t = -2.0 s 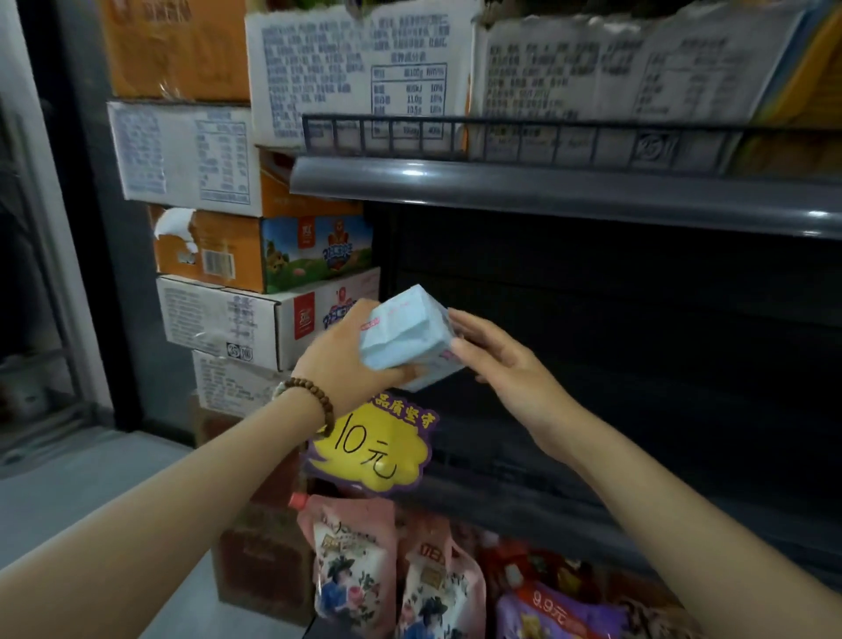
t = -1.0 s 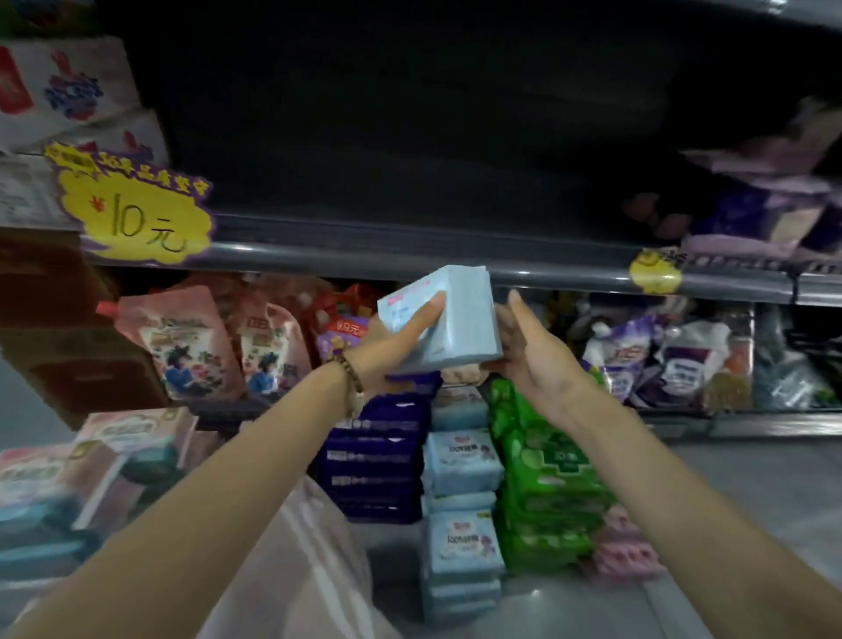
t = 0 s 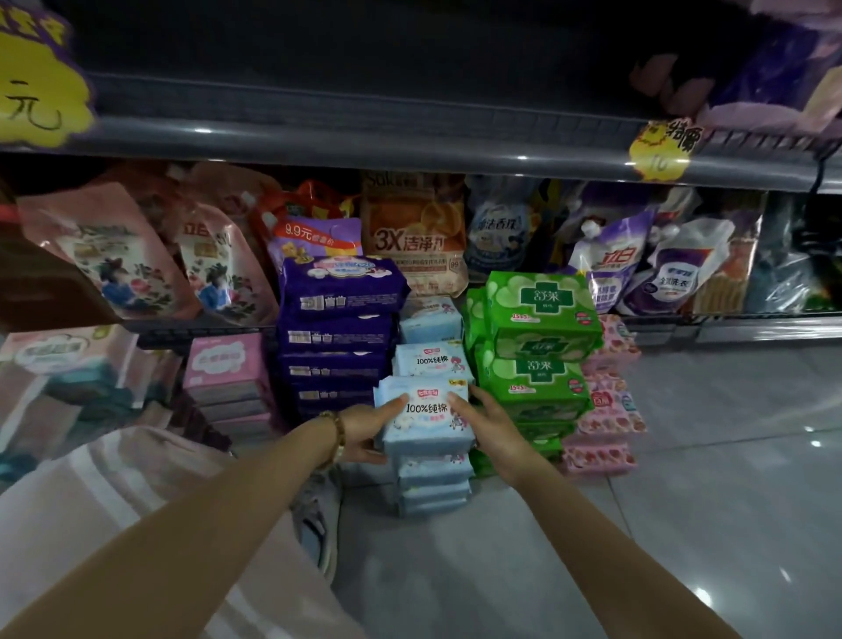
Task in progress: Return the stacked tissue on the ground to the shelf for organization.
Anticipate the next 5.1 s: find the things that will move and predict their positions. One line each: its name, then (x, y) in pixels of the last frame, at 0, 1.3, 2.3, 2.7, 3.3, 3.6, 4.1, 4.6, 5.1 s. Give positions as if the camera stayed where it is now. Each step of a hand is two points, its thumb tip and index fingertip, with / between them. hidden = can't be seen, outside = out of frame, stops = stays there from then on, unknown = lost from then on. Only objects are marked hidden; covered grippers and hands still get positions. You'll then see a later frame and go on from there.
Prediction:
left hand: (409, 396)/(409, 423) (398, 256)/(376, 249) (386, 224)/(369, 204) (407, 285)/(397, 244) (522, 283)/(492, 263) (609, 280)/(588, 255) (605, 286)/(576, 288) (599, 282)/(567, 294) (596, 283)/(568, 293)
right hand: (443, 395)/(460, 385) (514, 322)/(526, 279) (524, 334)/(534, 281) (569, 230)/(582, 200) (625, 274)/(639, 280) (625, 322)/(645, 330) (613, 383)/(620, 395) (611, 399)/(617, 419) (600, 388)/(617, 396)

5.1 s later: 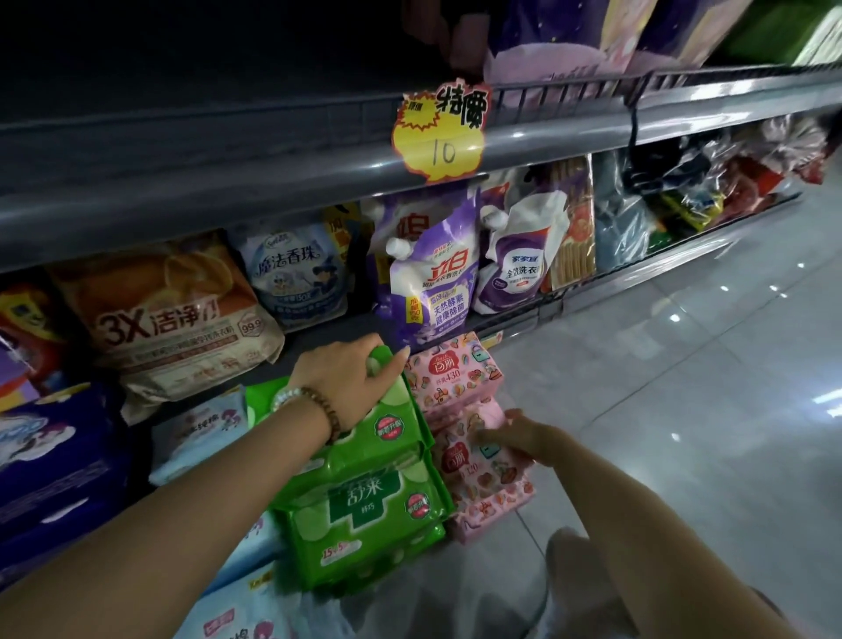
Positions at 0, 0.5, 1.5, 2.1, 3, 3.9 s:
pink patterned tissue pack (280-320): (471, 451) (566, 416) outside outside outside outside
left hand: (409, 347)/(384, 360) (414, 345)/(391, 323) outside (403, 5)/outside outside (505, 412)/(485, 351)
right hand: (469, 440)/(495, 430) (567, 406)/(583, 370) outside (456, 23)/(423, 20) (458, 36)/(439, 37) (532, 444)/(555, 435)

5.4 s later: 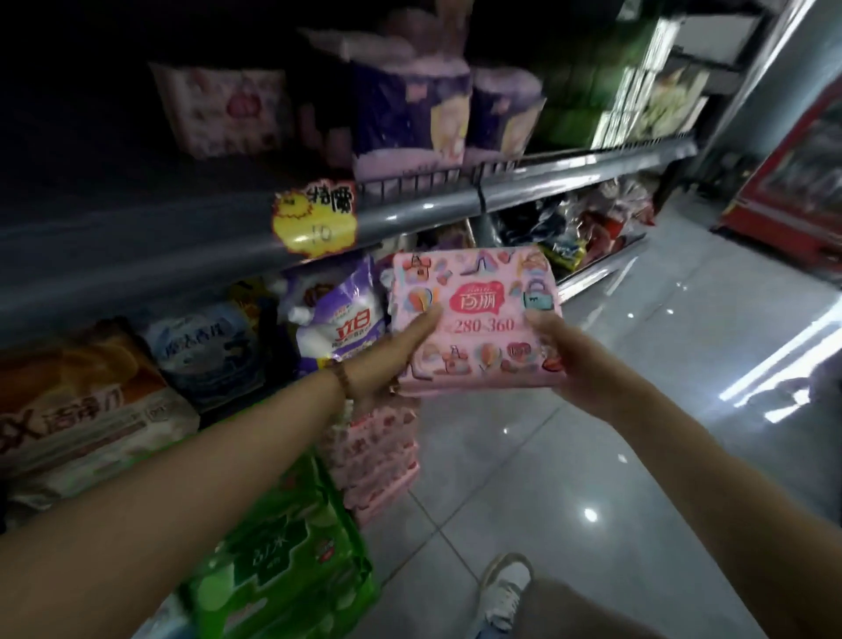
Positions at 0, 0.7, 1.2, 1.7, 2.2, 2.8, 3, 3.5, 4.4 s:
pink patterned tissue pack (280-360): (476, 319) (270, 81) (263, 138) (277, 129) (264, 117) stops
pink patterned tissue pack (430): (375, 426) (375, 426) (375, 426) (375, 426) (375, 426) (362, 432) (360, 440) (432, 367) (281, 121)
left hand: (452, 315)/(459, 338) (231, 70)/(198, 39) (222, 162)/(188, 57) (233, 136)/(211, 61) (339, 239)/(331, 183) (354, 400)/(326, 402) (356, 414)/(340, 408) (410, 352)/(391, 359) (248, 108)/(174, 63)
right hand: (516, 318)/(486, 317) (307, 74)/(320, 47) (279, 151)/(281, 106) (281, 157)/(284, 148) (368, 254)/(367, 224) (400, 407)/(413, 418) (383, 412)/(387, 434) (450, 353)/(449, 371) (322, 105)/(357, 59)

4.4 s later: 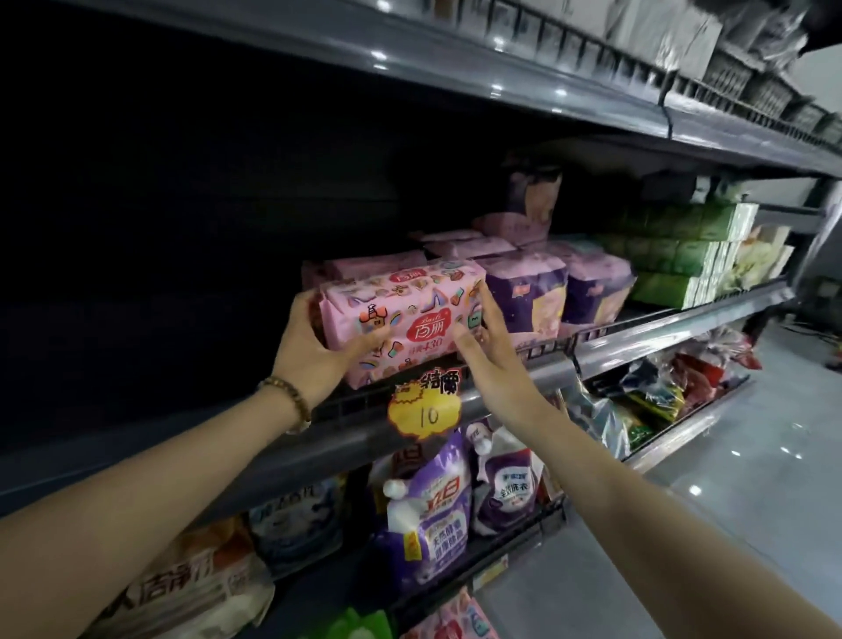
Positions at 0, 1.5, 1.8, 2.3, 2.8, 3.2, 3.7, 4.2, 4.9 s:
pink patterned tissue pack (430): (405, 320) (402, 349) stops
pink patterned tissue pack (280-320): (451, 622) (451, 622) (451, 622) outside outside outside stops
pink patterned tissue pack (280-360): outside outside outside outside outside outside outside (551, 613) (412, 287)
left hand: (394, 334)/(332, 287) (464, 572)/(446, 548) (454, 586)/(437, 561) (454, 589)/(437, 562) (454, 604)/(434, 574) (460, 607)/(443, 563) (462, 616)/(442, 552) (489, 585)/(458, 548) (384, 295)/(370, 291)
right hand: (452, 323)/(479, 278) (497, 589)/(519, 560) outside/(519, 635) (459, 635)/outside outside outside outside (568, 626)/(566, 602) (461, 304)/(461, 276)

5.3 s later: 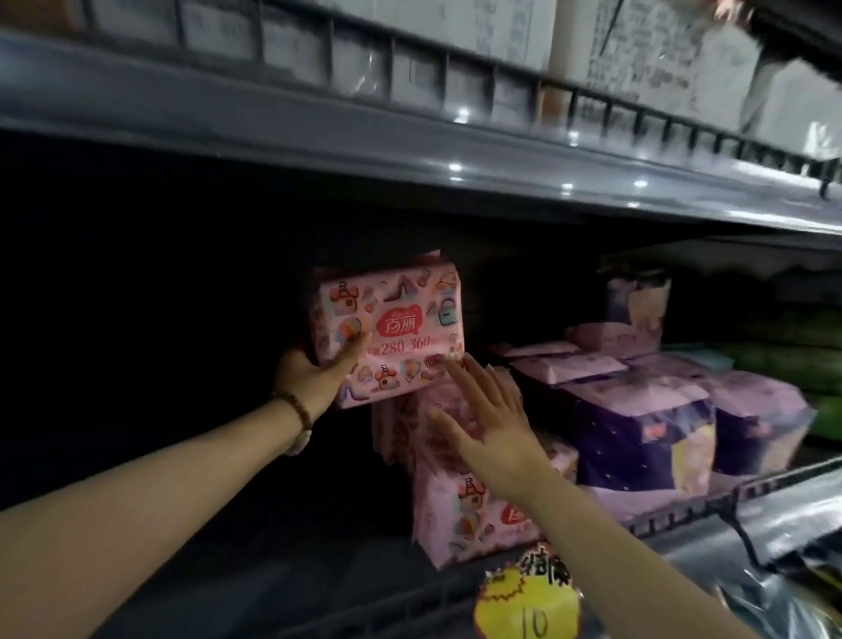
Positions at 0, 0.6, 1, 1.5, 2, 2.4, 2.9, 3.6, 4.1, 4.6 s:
pink patterned tissue pack (280-320): outside outside outside outside outside outside outside outside outside (595, 520)
pink patterned tissue pack (280-360): (391, 329) (417, 328) (420, 330) (439, 326) stops
left hand: (367, 335)/(355, 344) (396, 336)/(365, 330) (411, 362)/(412, 320) (422, 351)/(428, 331) (453, 461)/(463, 430) outside outside outside outside (586, 566)/(449, 426)
right hand: (438, 409)/(443, 353) (432, 426)/(430, 374) (424, 423)/(428, 376) (424, 421)/(428, 377) (505, 463)/(497, 407) outside outside outside outside (674, 551)/(702, 474)

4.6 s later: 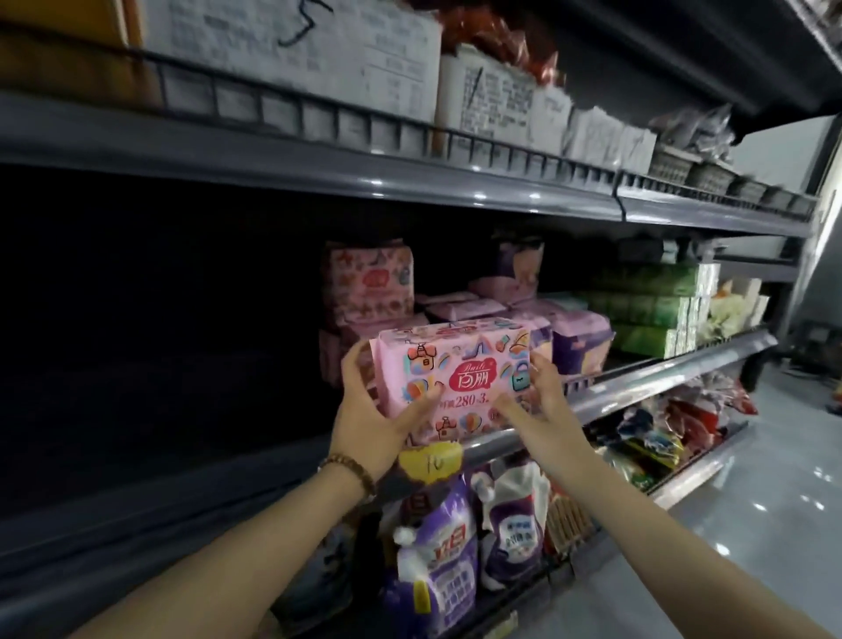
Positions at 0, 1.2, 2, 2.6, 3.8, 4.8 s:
pink patterned tissue pack (280-320): (455, 379) (416, 338) stops
green tissue pack: outside outside outside outside outside (248, 386)
left hand: (445, 393)/(380, 340) (374, 425)/(333, 371) outside outside outside (211, 397)/(217, 344)
right hand: (494, 393)/(512, 357) (449, 419)/(463, 368) outside outside outside (272, 400)/(302, 350)

